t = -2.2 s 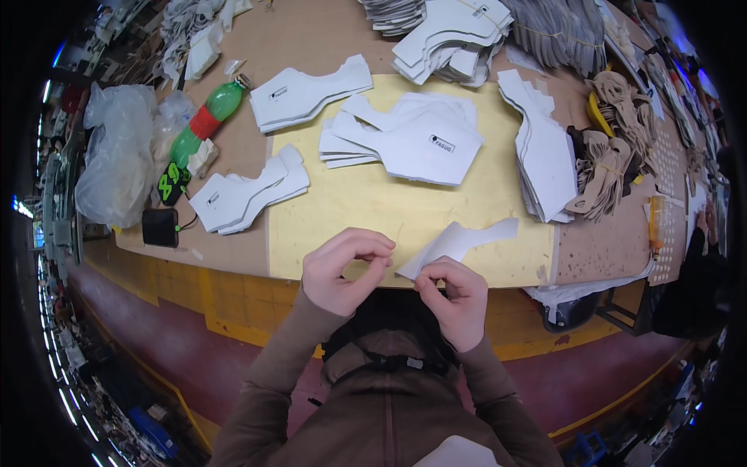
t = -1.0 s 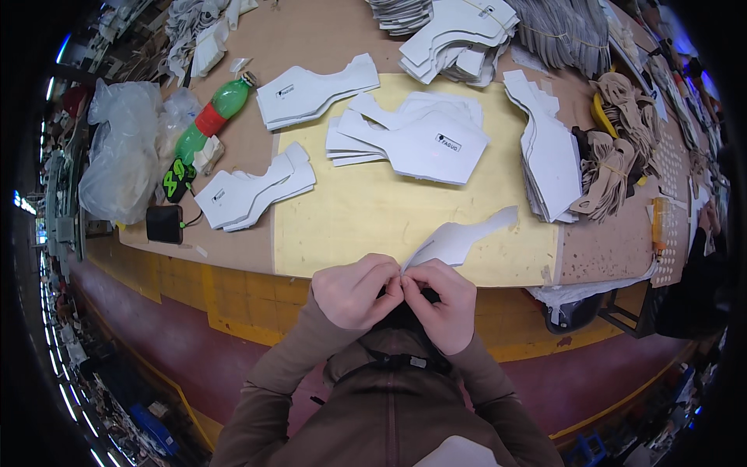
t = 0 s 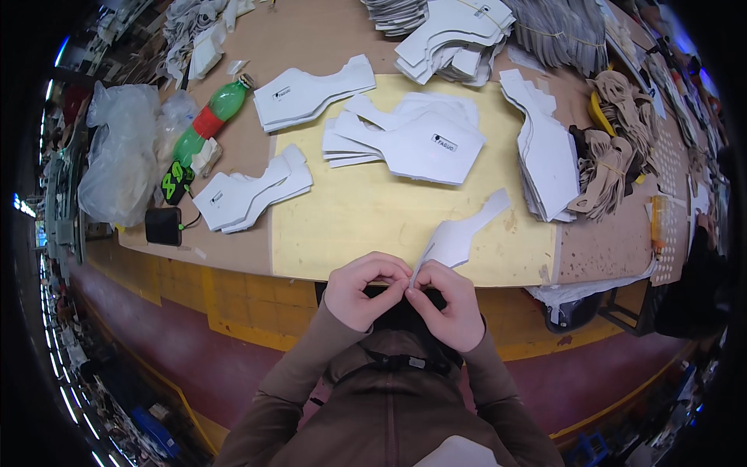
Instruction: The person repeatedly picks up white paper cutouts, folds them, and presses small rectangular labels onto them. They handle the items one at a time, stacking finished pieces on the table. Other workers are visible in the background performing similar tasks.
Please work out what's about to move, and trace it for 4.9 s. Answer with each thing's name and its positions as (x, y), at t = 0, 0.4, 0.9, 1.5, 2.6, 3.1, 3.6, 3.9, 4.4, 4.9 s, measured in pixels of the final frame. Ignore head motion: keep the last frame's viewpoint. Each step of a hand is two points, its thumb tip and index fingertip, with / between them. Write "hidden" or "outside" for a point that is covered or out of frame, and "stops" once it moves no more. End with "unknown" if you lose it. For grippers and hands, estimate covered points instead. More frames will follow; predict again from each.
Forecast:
white shoe-panel cutout with window: (452, 242) (415, 248) (436, 247) (427, 282) (432, 255) (421, 249) (418, 247) (422, 248) (432, 289) (435, 288)
rectangular piece of beige tape: hidden hidden hidden (445, 288) (435, 263) (422, 258) (417, 258) (424, 258) hidden hidden
left hand: (399, 285)/(402, 281) (387, 259)/(388, 253) (430, 292)/(425, 268) (371, 241)/(376, 238) (424, 303)/(432, 294) (405, 298)/(409, 290) (393, 297)/(396, 294) (404, 293)/(413, 286) (425, 312)/(436, 308) (425, 302)/(438, 295)
right hand: (405, 293)/(415, 290) (431, 297)/(436, 302) (450, 293)/(452, 299) (457, 305)/(450, 282) (442, 309)/(434, 301) (424, 305)/(421, 299) (418, 304)/(418, 296) (427, 304)/(427, 297) (451, 312)/(444, 311) (453, 302)/(441, 307)

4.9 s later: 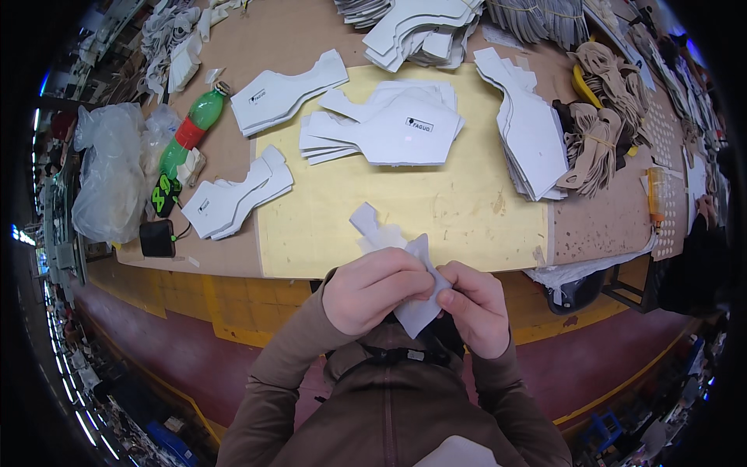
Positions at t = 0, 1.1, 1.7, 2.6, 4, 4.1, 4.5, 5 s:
white shoe-panel cutout with window: (420, 278) (434, 279) (431, 278) (586, 330) (464, 227) stops
small FAGUO logo label: hidden (421, 279) (405, 279) (389, 221) (390, 222) (390, 226) (397, 239) (397, 254)
rectangular piece of beige tape: hidden (420, 279) (405, 274) (388, 218) (392, 222) (392, 227) (397, 238) (394, 258)
left hand: (412, 293)/(423, 286) (408, 271)/(411, 267) (402, 284)/(401, 269) (378, 223)/(365, 202) (373, 235)/(368, 218) (375, 233)/(369, 221) (384, 257)/(382, 240) (379, 258)/(387, 254)
right hand: (440, 292)/(429, 298) (463, 275)/(445, 280) (468, 319)/(448, 281) (602, 319)/(608, 296) (492, 211)/(485, 186) (479, 223)/(471, 195) (414, 254)/(405, 241) (413, 257)/(410, 247)

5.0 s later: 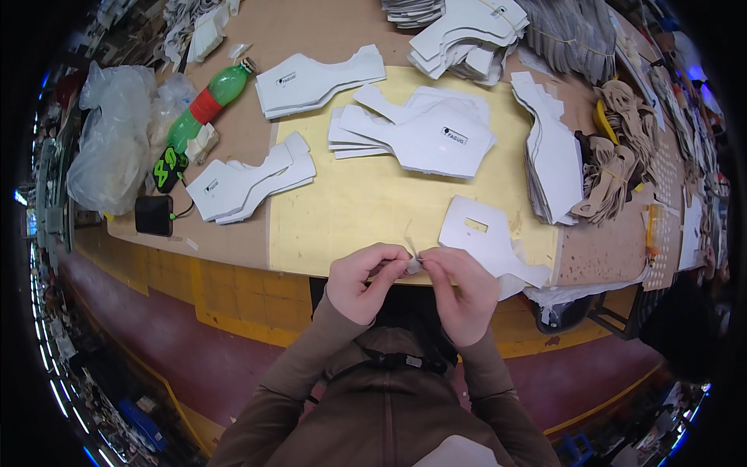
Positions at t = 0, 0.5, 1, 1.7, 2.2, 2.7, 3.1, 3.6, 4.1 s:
small FAGUO logo label: (416, 260) (516, 241) (406, 262) (392, 248) (395, 244) stops
rectangular piece of beige tape: (411, 264) (391, 236) stops
left hand: (396, 262)/(404, 259) (359, 234)/(357, 216) (384, 269)/(388, 248) (356, 236)/(355, 226) (371, 264)/(377, 247) (375, 269)/(381, 247) (380, 271)/(384, 246) (382, 274)/(385, 248) (386, 276)/(387, 248)
right hand: (431, 265)/(430, 254) (535, 249)/(529, 247) (419, 277)/(423, 252) (406, 253)/(405, 257) (410, 248)/(410, 252) stops

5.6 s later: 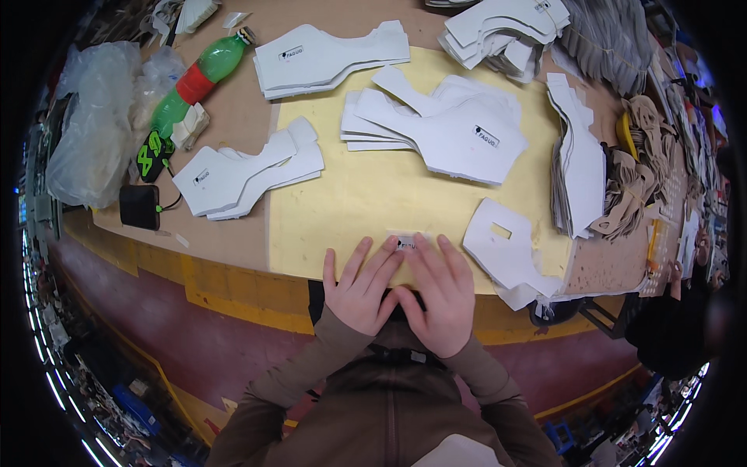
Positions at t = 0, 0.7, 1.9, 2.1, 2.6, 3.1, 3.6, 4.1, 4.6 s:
white shoe-panel cutout with window: (508, 250) (508, 250) (498, 253) (509, 258) (427, 266) (420, 263) stops
left hand: (400, 289)/(395, 251) (392, 282)/(397, 251) (401, 291)/(408, 264) (383, 288)/(388, 260) (381, 256)/(368, 222) (383, 259)/(381, 244) stops
right hand: (408, 282)/(414, 248) (421, 286)/(419, 258) (524, 260)/(531, 255) (535, 268)/(539, 266) (450, 258)/(459, 241) (442, 264)/(448, 250) (441, 266)/(447, 251) (440, 265)/(445, 251) (443, 270)/(437, 251)

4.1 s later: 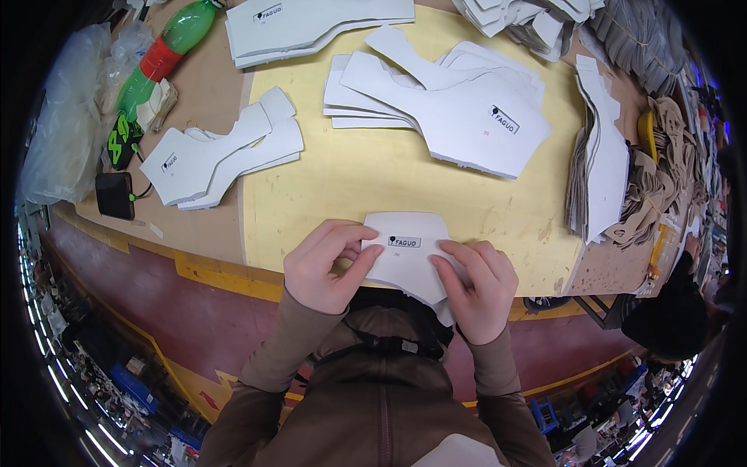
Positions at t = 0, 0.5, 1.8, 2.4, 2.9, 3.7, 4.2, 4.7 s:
left hand: (374, 248)/(370, 233) (373, 249)/(370, 234) (373, 248)/(368, 237) (374, 249)/(368, 238) (373, 249)/(372, 235) (373, 248)/(374, 229) (369, 250)/(370, 230) (385, 285)/(401, 252)
right hand: (437, 260)/(444, 245) (440, 264)/(435, 245) (433, 265)/(416, 250) (433, 265)/(412, 248) (433, 265)/(411, 249) (434, 265)/(411, 247) (438, 254)/(451, 224) (426, 236)/(442, 216)

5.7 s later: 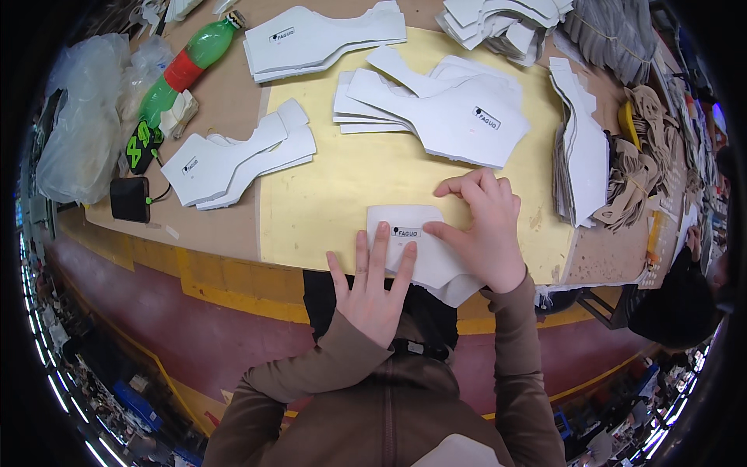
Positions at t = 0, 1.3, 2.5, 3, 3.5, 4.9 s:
white shoe-panel cutout with window: (425, 253) (401, 254) (421, 252) (423, 252) (410, 253) (409, 253)
left hand: (390, 285)/(409, 245) (376, 232)/(360, 237) (380, 262)/(402, 237) (379, 262)/(412, 236) (375, 267)/(382, 247) (371, 272)/(392, 243)
right hand: (433, 228)/(444, 197) (430, 247)/(414, 232) (444, 250)/(454, 222) (441, 241)/(450, 231) (441, 258)/(422, 238) (445, 268)/(429, 246)

